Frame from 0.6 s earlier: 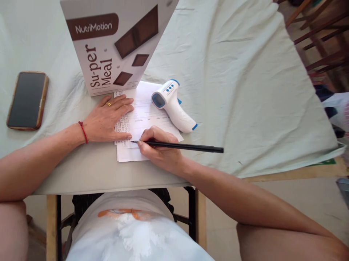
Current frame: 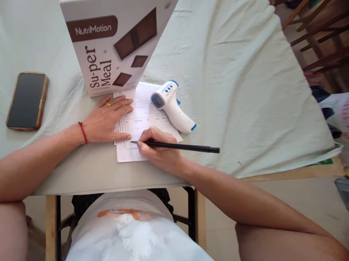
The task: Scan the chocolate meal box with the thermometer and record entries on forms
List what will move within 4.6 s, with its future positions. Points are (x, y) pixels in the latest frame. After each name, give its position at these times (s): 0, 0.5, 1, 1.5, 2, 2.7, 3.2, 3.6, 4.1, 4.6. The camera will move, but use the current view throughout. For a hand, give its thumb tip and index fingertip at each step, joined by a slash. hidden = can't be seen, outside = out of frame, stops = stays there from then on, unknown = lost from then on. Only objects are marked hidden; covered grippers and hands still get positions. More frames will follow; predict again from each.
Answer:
black pen: (175, 146) (173, 149) (146, 134) stops
white and blue infrared thermometer: (172, 107) (172, 107) (172, 107) (163, 102) (163, 102) (165, 103) (169, 86) hidden (151, 103) (152, 105)
NutriMotion chocolate meal box: (115, 49) (115, 49) (115, 49) (115, 49) (119, 52) (123, 57) (123, 50) (103, 49) (127, 49) (122, 47)
left hand: (129, 137)/(134, 112) (127, 136)/(129, 112) (126, 137)/(129, 112) (125, 130)/(128, 109) unknown
right hand: (142, 143)/(144, 148) (146, 130)/(141, 130) (163, 115)/(147, 102) (159, 113)/(166, 96) (159, 112)/(165, 99) (161, 111)/(167, 101) unknown

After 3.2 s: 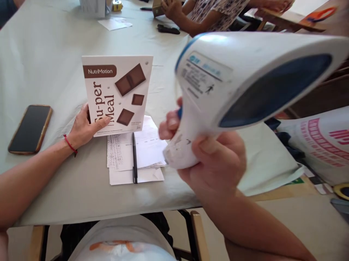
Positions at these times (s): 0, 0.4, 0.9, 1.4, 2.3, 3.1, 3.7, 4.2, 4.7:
black pen: (135, 158) (135, 158) (135, 158) (135, 158) (135, 158) (135, 158) (135, 158) (127, 161) (178, 174)
white and blue infrared thermometer: (150, 123) (138, 95) (138, 135) (138, 137) (152, 141) (166, 133) (158, 131) (161, 140) (161, 140)
NutriMotion chocolate meal box: (117, 94) (102, 93) (120, 94) (116, 93) (116, 92) (114, 89) (112, 84) (116, 88) (119, 94)
left hand: (114, 119)/(106, 108) (116, 119)/(106, 109) (115, 119)/(106, 110) (113, 117)/(107, 109) (113, 117)/(107, 107) (112, 117)/(109, 104) (111, 116)/(94, 98) (113, 120)/(86, 87) (125, 158)/(127, 148)

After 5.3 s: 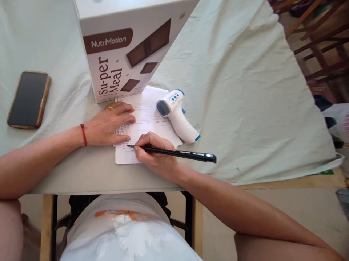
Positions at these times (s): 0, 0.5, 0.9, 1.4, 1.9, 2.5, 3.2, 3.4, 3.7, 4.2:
black pen: (172, 153) (170, 154) (170, 155) (171, 154) (172, 152) (173, 153) (175, 150) (175, 150) (176, 148) (165, 140)
right hand: (137, 149)/(139, 152) (138, 149)/(139, 153) (138, 149)/(139, 153) (139, 148)/(141, 152) (139, 148)/(141, 152) (140, 148)/(143, 151) (140, 146)/(145, 150) (141, 146)/(145, 151) (142, 146)/(145, 151) (160, 122)/(150, 117)

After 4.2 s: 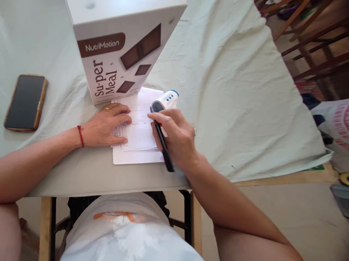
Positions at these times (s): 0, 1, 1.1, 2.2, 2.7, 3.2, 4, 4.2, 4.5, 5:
black pen: (161, 140) (145, 126) stops
white and blue infrared thermometer: (168, 103) (178, 98) (187, 94) (151, 117) (153, 117) (150, 121) (195, 112) (192, 112) (171, 106) (172, 118)
NutriMotion chocolate meal box: (122, 52) (117, 45) (117, 45) (130, 59) (130, 60) (131, 60) (103, 26) (100, 21) (113, 36) (114, 41)
right hand: (156, 123)/(146, 118) (168, 113)/(170, 104) (170, 111)/(170, 102) (142, 128)/(142, 131) (143, 128)/(142, 130) (140, 134)/(141, 132) (173, 125)/(165, 119) (167, 124)/(163, 119) (159, 117)/(165, 117) (159, 117)/(151, 114)

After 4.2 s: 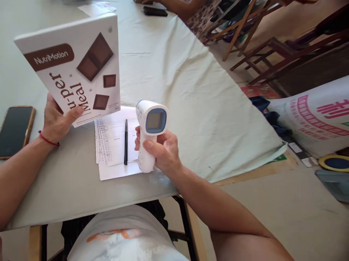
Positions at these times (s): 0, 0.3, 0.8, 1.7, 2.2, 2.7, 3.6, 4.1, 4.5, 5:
black pen: (126, 142) (126, 142) (126, 142) (153, 158) (148, 168) (148, 169) (149, 168) (150, 168) stops
white and blue infrared thermometer: (149, 133) (144, 125) (146, 134) stops
NutriMotion chocolate meal box: (77, 70) (90, 77) (90, 81) (98, 88) stops
left hand: (88, 110)/(71, 91) (91, 115)/(75, 96) (90, 117)/(62, 80) (112, 156)/(112, 141) stops
right hand: (137, 141)/(137, 136) (138, 133)/(144, 132) (137, 133)/(131, 131) (126, 156)/(125, 153) (120, 166)/(125, 167) (121, 167)/(124, 170) (123, 166)/(125, 169) stops

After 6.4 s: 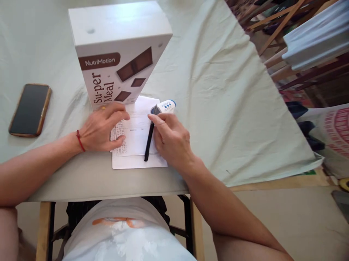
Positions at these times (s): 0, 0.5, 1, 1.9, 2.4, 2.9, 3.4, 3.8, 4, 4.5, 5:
white and blue infrared thermometer: (165, 109) (165, 109) (177, 103) (151, 125) (150, 125) (150, 128) (185, 118) (182, 115) (164, 110) stops
NutriMotion chocolate meal box: (117, 59) (119, 55) (120, 50) (127, 74) (127, 73) (128, 74) (124, 72) (98, 36) (102, 52) (108, 56) (114, 60)
right hand: (156, 128)/(145, 118) (160, 127)/(173, 112) (166, 119)/(172, 118) (138, 137)/(134, 131) (139, 137)/(135, 131) (138, 143)/(135, 134) (166, 137)/(159, 127) (158, 126)/(159, 122) (154, 123)/(159, 116) (151, 128)/(137, 123) (149, 136)/(145, 139)

